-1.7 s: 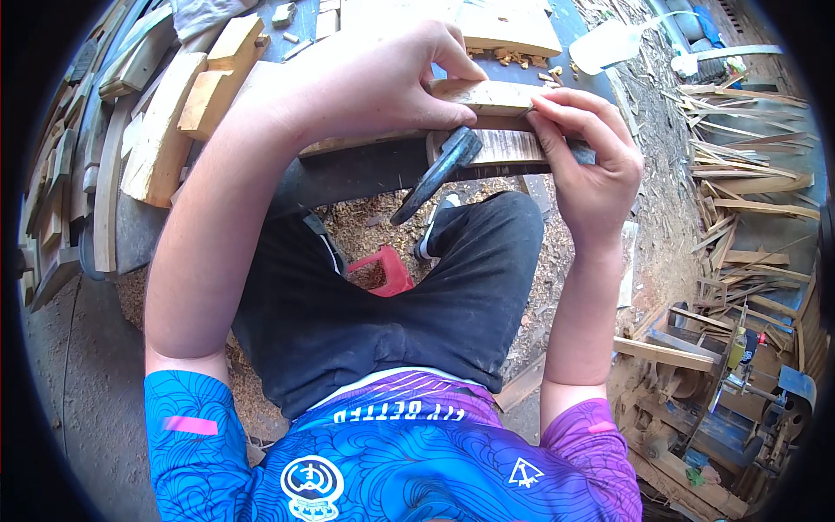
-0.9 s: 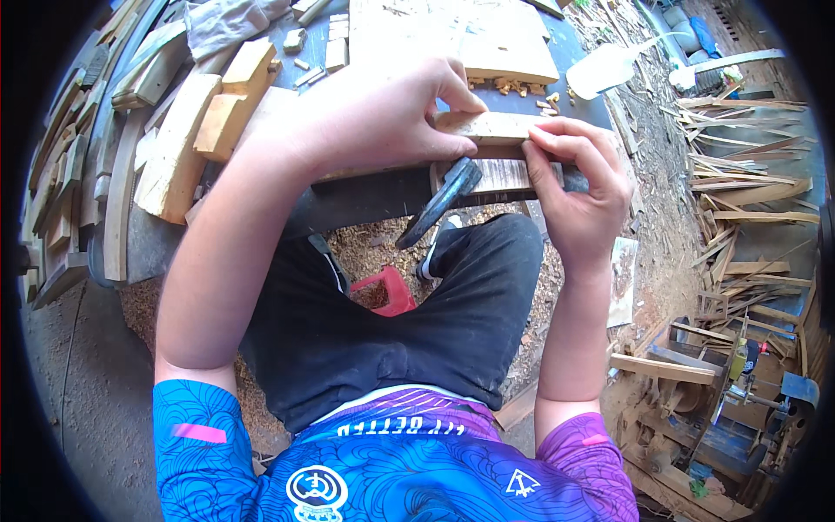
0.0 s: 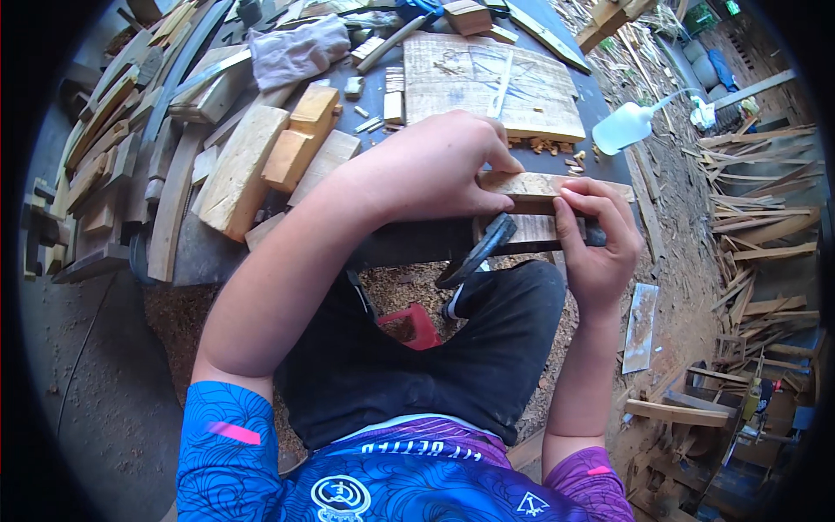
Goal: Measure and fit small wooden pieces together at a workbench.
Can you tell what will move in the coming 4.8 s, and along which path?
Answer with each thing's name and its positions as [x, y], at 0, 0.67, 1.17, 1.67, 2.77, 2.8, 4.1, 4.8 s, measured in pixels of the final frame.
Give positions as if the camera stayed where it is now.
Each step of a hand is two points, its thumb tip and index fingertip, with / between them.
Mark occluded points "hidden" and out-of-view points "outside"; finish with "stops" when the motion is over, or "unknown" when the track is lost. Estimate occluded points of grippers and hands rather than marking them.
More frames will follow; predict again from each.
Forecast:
pale wooden strip: [545, 187] [548, 186] [503, 68] [355, 2] [349, 19] stops
curved brown wooden slat: hidden hidden [79, 188] [79, 188] [93, 172] [95, 171] [83, 147] [90, 136]
thin metal nail: hidden hidden [629, 160] [603, 157] [590, 155] [591, 156] [581, 159] [583, 157]
left hand: [503, 203]/[509, 169] [508, 205]/[512, 175] [472, 63]/[453, 34] [411, 23]/[367, 2] [104, 191]/[104, 154] [104, 190]/[105, 152] unknown
right hand: [560, 203]/[566, 194] [562, 203]/[568, 194] [640, 173]/[637, 168] [616, 163]/[613, 160] [604, 163]/[601, 159] [604, 164]/[600, 159] [596, 164]/[593, 161] [597, 163]/[594, 162]

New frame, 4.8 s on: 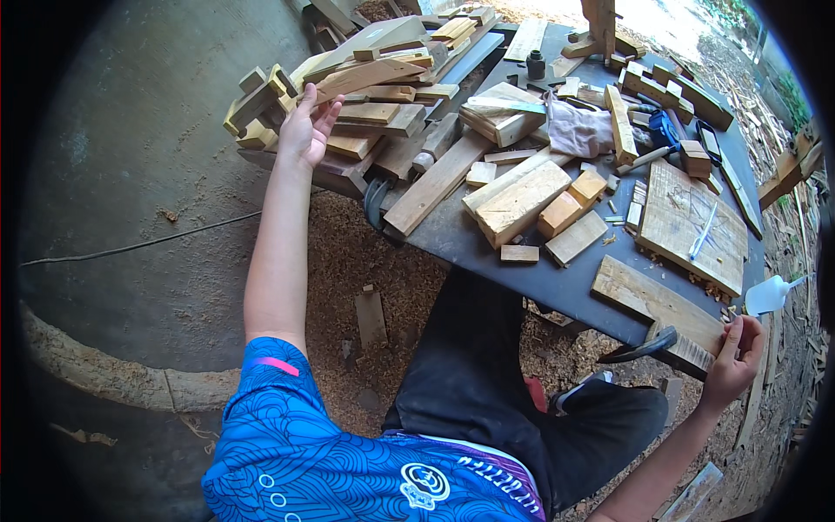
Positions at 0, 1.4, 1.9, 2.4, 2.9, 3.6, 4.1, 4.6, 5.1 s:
curved brown wooden slat: [361, 76] [736, 381] [740, 378] [731, 360] [682, 234] [342, 80] hidden hidden hidden
thin metal nail: [732, 313] hidden hidden hidden hidden [645, 405] [645, 407] hidden hidden
left hand: [308, 85]/[319, 88] [713, 293]/[696, 309] [680, 321]/[685, 300] [671, 325]/[680, 302] [605, 242]/[609, 217] [311, 104]/[303, 93] [380, 130]/[387, 100] [378, 134]/[394, 106] [390, 77]/[396, 50]
right hand: [739, 322]/[737, 320] [754, 408]/[753, 397] [760, 388]/[761, 378] [743, 418]/[747, 411] [661, 424]/[662, 422] [653, 404]/[651, 403] stops

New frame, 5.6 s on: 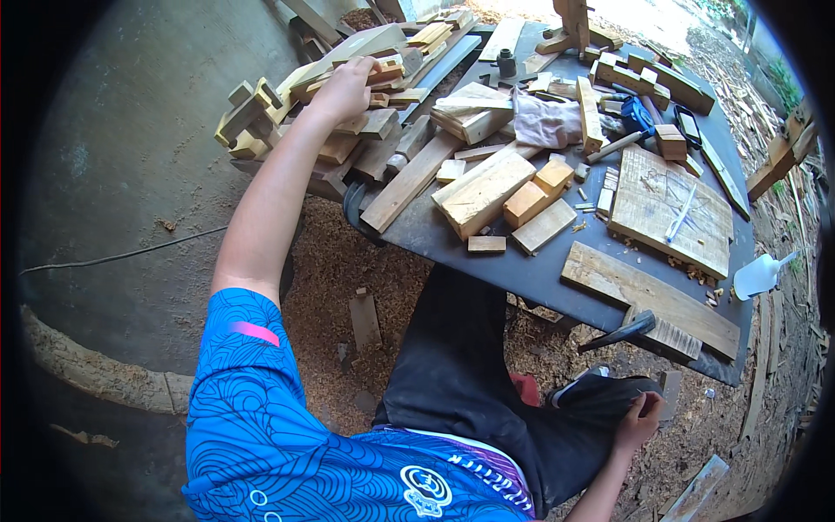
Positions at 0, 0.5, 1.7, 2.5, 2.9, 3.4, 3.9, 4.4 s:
left hand: [365, 87]/[376, 66] [391, 61]/[393, 47] [508, 117]/[515, 107] [501, 116]/[512, 104] [502, 118]/[513, 104] [499, 117]/[510, 101] [512, 96]/[525, 78] [663, 182]/[672, 169]

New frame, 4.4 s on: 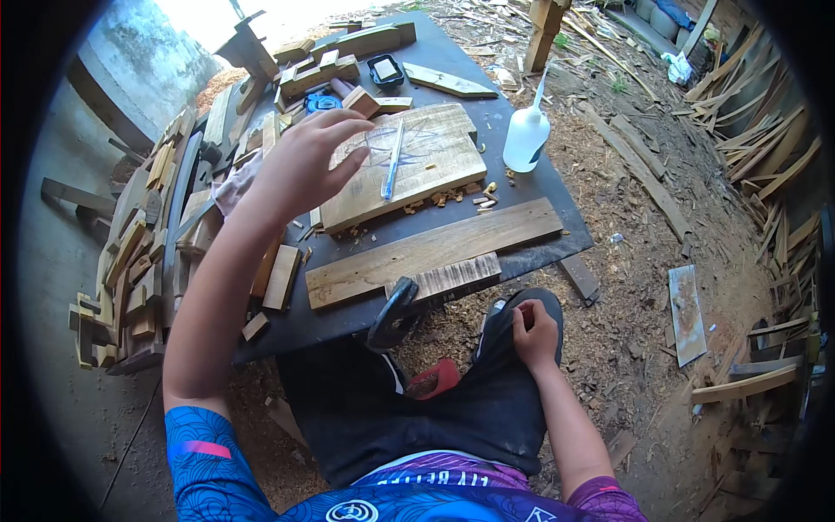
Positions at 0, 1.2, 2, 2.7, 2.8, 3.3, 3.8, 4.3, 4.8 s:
orange notched wooden block: [265, 269] [265, 269] [265, 269] [265, 269] [265, 269] [262, 246] [257, 248] [183, 266] [191, 275]
left hand: [362, 149]/[368, 127] [313, 217]/[309, 180] [308, 318]/[290, 301] [283, 317]/[257, 304] [279, 301]/[253, 291] [278, 281]/[258, 259] [266, 275]/[250, 256] [185, 293]/[169, 283] [191, 305]/[180, 295]

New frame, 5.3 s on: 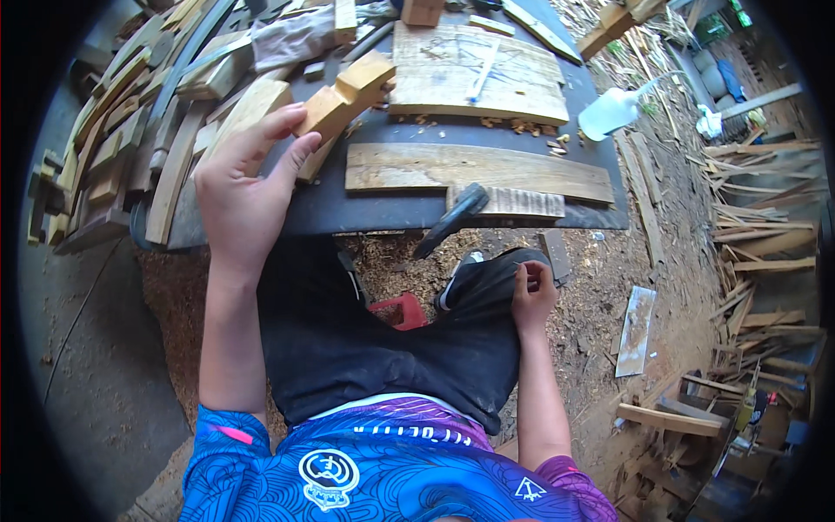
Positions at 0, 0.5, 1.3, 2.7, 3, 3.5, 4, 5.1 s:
dark-striped wooden block: [511, 202] [511, 202] [511, 202] [511, 202] [511, 202] [511, 202] [511, 202] [569, 255]
thin metal nail: hidden [535, 171] [492, 135] stops
left hand: [308, 141]/[297, 113] [327, 157]/[322, 130] [443, 229]/[443, 187] [439, 222]/[445, 183] [436, 223]/[442, 184] [443, 223]/[453, 185] [454, 227]/[463, 185] [446, 225]/[453, 204]
right hand: [522, 267]/[524, 268] [534, 186]/[547, 185] [519, 234]/[524, 224] [425, 252]/[415, 215] [414, 258]/[413, 222] [416, 233]/[422, 225] [453, 310]/[447, 295] [570, 275]/[589, 248]

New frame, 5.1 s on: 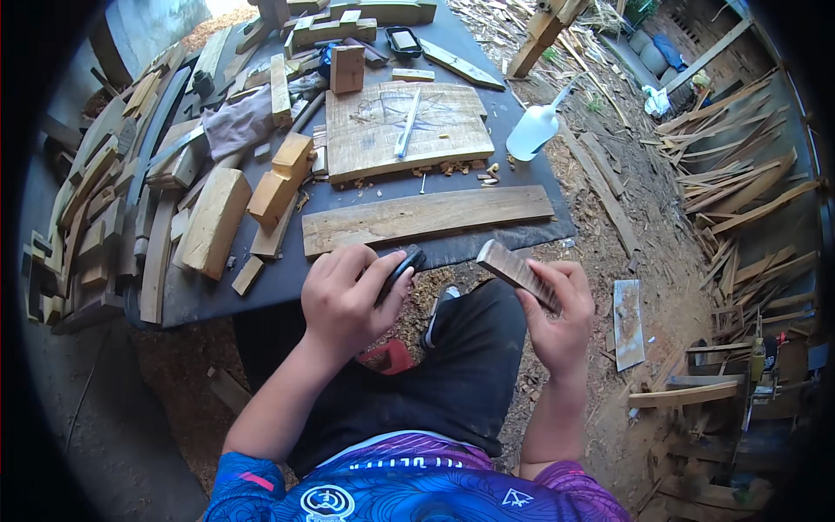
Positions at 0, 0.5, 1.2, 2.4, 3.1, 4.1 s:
dark-striped wooden block: [518, 274] [507, 201] [508, 216] [497, 203] stops
left hand: [397, 273]/[398, 254] [392, 277]/[390, 246] [469, 228]/[470, 199] [454, 214]/[456, 181] [448, 213]/[455, 187] [457, 212]/[454, 184]
right hand: [525, 292]/[537, 262] [522, 215]/[521, 178] [552, 270]/[561, 255] [519, 359]/[526, 350] stops

